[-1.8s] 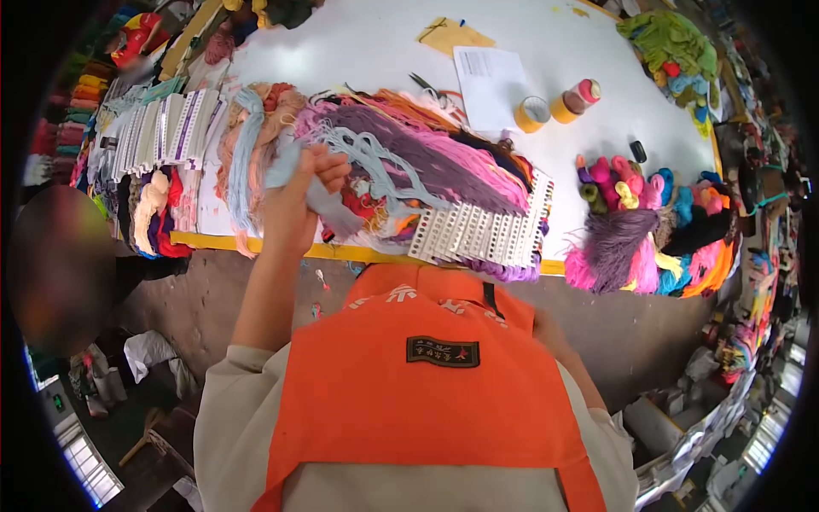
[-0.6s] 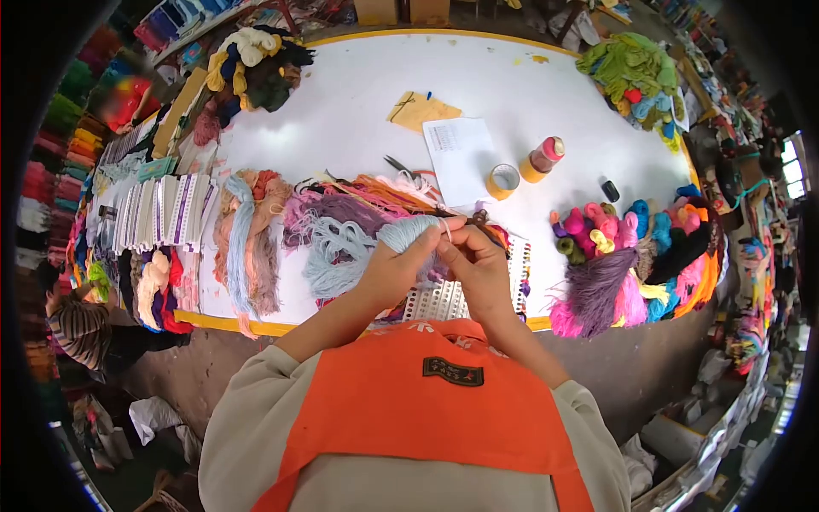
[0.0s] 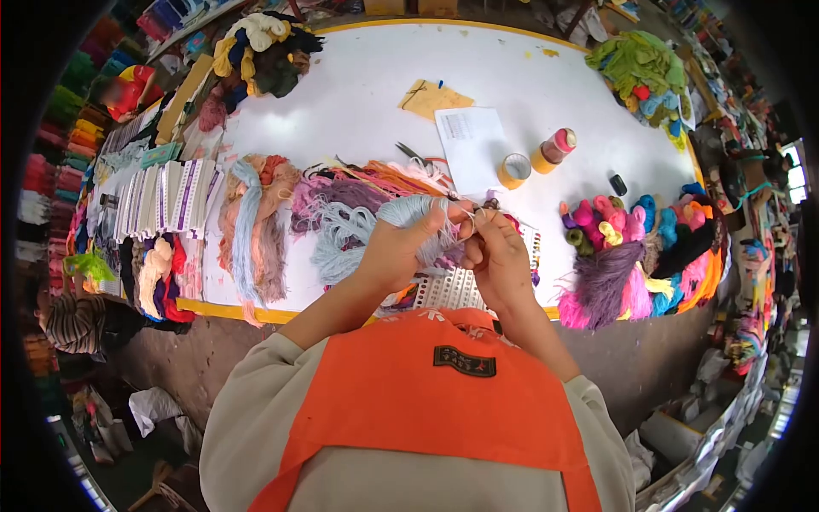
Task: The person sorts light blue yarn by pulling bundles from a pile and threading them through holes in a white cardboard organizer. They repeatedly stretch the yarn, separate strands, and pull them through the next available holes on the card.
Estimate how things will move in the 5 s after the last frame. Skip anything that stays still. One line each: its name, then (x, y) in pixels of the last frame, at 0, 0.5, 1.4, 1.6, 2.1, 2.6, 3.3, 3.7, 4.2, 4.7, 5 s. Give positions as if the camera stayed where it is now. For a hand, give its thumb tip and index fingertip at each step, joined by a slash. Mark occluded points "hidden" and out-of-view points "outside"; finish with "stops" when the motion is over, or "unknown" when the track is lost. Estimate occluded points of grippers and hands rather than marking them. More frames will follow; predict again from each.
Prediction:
light blue yarn bundle: (377, 228) (387, 233) (326, 296) (334, 301) (339, 316) (338, 323) (342, 329) (338, 314) (322, 305) (351, 229) (362, 229)
left hand: (442, 211)/(464, 214) (457, 218)/(476, 215) (395, 288)/(401, 290) (397, 294)/(405, 290) (379, 316)/(394, 321) (375, 332)/(391, 332) (387, 330)/(402, 330) (391, 318)/(407, 323) (388, 292)/(402, 300) (396, 204)/(428, 203) (411, 210)/(440, 201)
right hand: (482, 216)/(474, 225) (472, 234)/(470, 233) (406, 288)/(407, 287) (408, 311)/(405, 304) outside (415, 258)/(407, 266) (441, 353)/(444, 364) (437, 348)/(439, 356) (422, 329)/(429, 335) (462, 252)/(454, 248) (430, 226)/(431, 218)

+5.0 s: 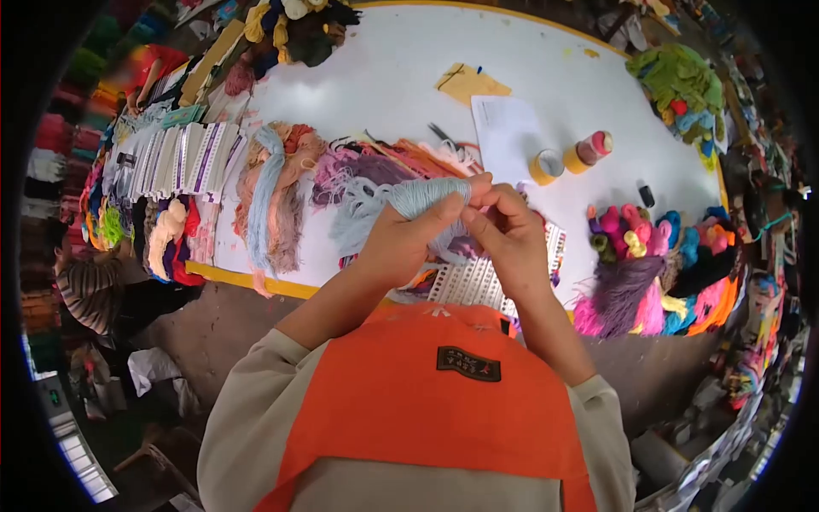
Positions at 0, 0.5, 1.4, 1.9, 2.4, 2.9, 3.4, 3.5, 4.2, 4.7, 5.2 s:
light blue yarn bundle: (394, 207) (391, 208) (396, 210) (403, 215) (409, 216) (408, 204) (402, 203) (403, 203) (405, 208) (406, 210) (408, 216)
left hand: (451, 193)/(482, 187) (454, 202)/(473, 198) (453, 199)/(476, 195) (467, 213)/(486, 205) (465, 215)/(481, 212) (464, 194)/(488, 195) (464, 198)/(483, 196) (459, 194)/(482, 196) (468, 205)/(482, 201) (463, 196)/(487, 203) (471, 209)/(492, 209)
right hand: (468, 213)/(470, 204) (487, 213)/(481, 213) (493, 210)/(483, 206) (479, 221)/(477, 218) (479, 225)/(478, 222) (482, 210)/(479, 205) (481, 210)/(480, 203) (490, 211)/(488, 203) (485, 217)/(479, 208) (499, 217)/(491, 214) (483, 221)/(480, 213)

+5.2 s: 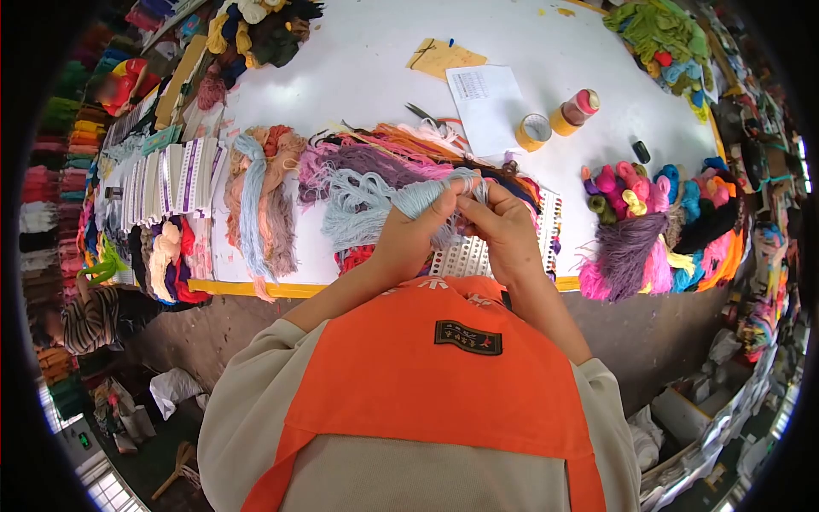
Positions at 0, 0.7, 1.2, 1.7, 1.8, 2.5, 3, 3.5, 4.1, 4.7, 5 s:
light blue yarn bundle: (384, 207) (383, 212) (284, 225) (346, 234) (383, 240) (388, 229) (396, 229) (406, 222) (385, 233) (400, 219) (403, 217)
left hand: (449, 191)/(472, 187) (352, 174)/(365, 182) (134, 208)/(135, 204) (413, 259)/(425, 246) (450, 278)/(459, 267) (419, 218)/(427, 219) (474, 237)/(469, 242) (484, 236)/(483, 243) (463, 235)/(452, 242) (487, 243)/(492, 240) (475, 230)/(474, 230)
right hand: (464, 201)/(461, 193) (516, 223)/(513, 230) (701, 260)/(696, 259) (462, 280)/(474, 277) (446, 286)/(454, 284) (655, 258)/(652, 256) (491, 236)/(491, 233) stops

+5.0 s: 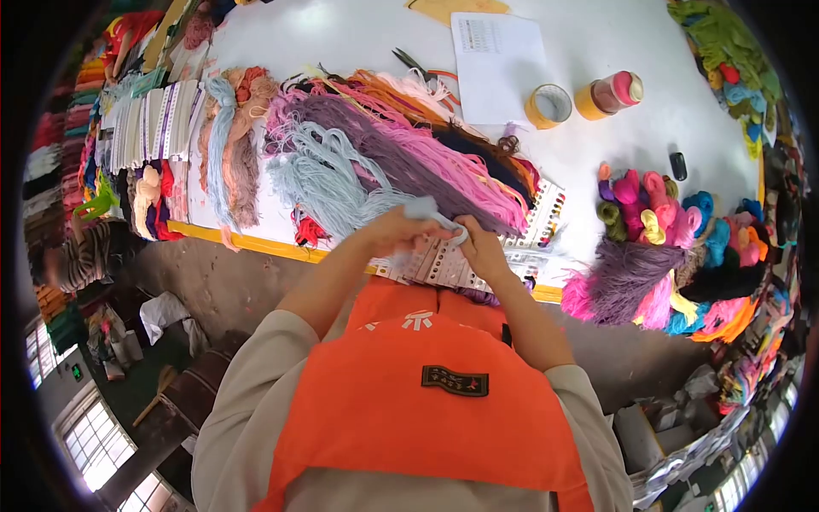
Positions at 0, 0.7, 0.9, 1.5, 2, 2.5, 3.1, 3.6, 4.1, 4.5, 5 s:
light blue yarn bundle: (346, 197) (360, 192) (360, 190) (328, 192) (272, 242) (237, 286) (233, 297) (233, 288) (242, 298) stops
left hand: (431, 225)/(434, 223) (445, 236)/(441, 227) (436, 234)/(432, 225) (344, 188)/(352, 186) (351, 259)/(404, 250) (309, 306)/(349, 297) (296, 309)/(342, 299) (278, 284)/(350, 294) (296, 323)/(366, 322) (318, 332)/(341, 320) (297, 326)/(344, 318)
right hand: (456, 233)/(458, 223) (455, 236)/(460, 225) (458, 228)/(459, 223) (456, 232)/(459, 225) (379, 278)/(383, 267) (362, 331)/(357, 330) (355, 341)/(352, 332) (357, 330)/(353, 316) (345, 330)/(344, 313) (359, 334)/(356, 325) (372, 332)/(370, 327)

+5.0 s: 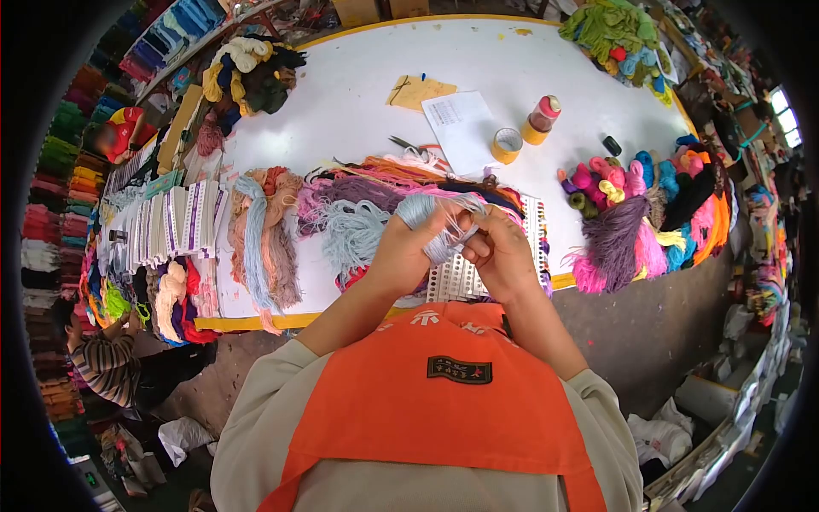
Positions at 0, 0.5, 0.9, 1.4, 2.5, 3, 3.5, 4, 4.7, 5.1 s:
light blue yarn bundle: (381, 227) (383, 227) (383, 228) (382, 227) (297, 239) (386, 219) (408, 232) (409, 234) (415, 220) (409, 220)
left hand: (440, 208)/(460, 209) (448, 211)/(470, 208) (437, 203)/(465, 200) (444, 210)/(464, 206) (180, 203)/(179, 206) (443, 240)/(446, 242) (482, 241)/(482, 252) (482, 245)/(480, 252) (483, 240)/(486, 244) (463, 233)/(465, 236)
right hand: (476, 216)/(474, 215) (460, 227)/(455, 219) (469, 223)/(460, 217) (465, 224)/(463, 220) (698, 244)/(695, 247) (515, 239)/(513, 239) (490, 240)/(490, 239) (494, 237)/(492, 239) (491, 245)/(491, 241) (490, 247)/(491, 240)

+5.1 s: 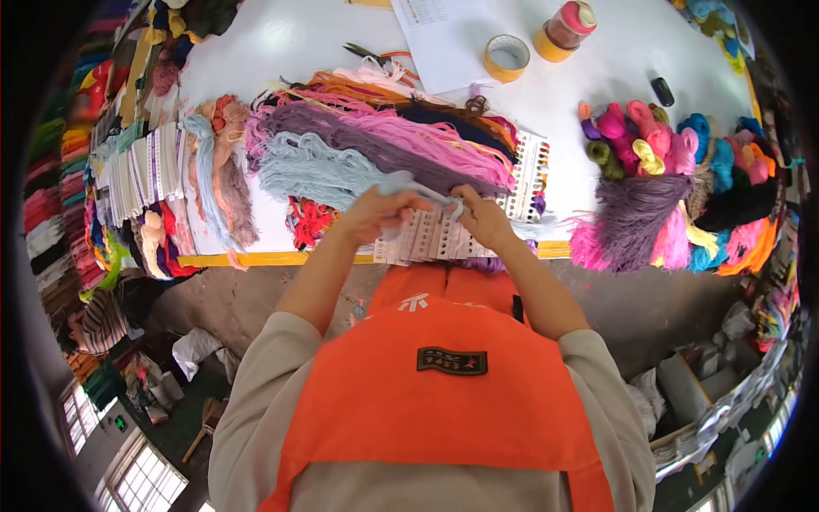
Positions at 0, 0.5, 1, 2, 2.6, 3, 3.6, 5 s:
light blue yarn bundle: (333, 179) (325, 173) (341, 173) (317, 203) (234, 266) (200, 306) (203, 300) (214, 286)
left hand: (407, 196)/(414, 197) (406, 193)/(406, 187) (419, 204)/(412, 198) (368, 225)/(382, 224) (263, 274)/(301, 260) (219, 333)/(269, 301) (254, 331)/(274, 300) (227, 279)/(279, 271)
right hand: (451, 210)/(458, 195) (448, 212)/(458, 197) (456, 198)/(457, 195) outside outside (268, 334)/(270, 323) (282, 328)/(280, 325) (287, 310)/(290, 301)

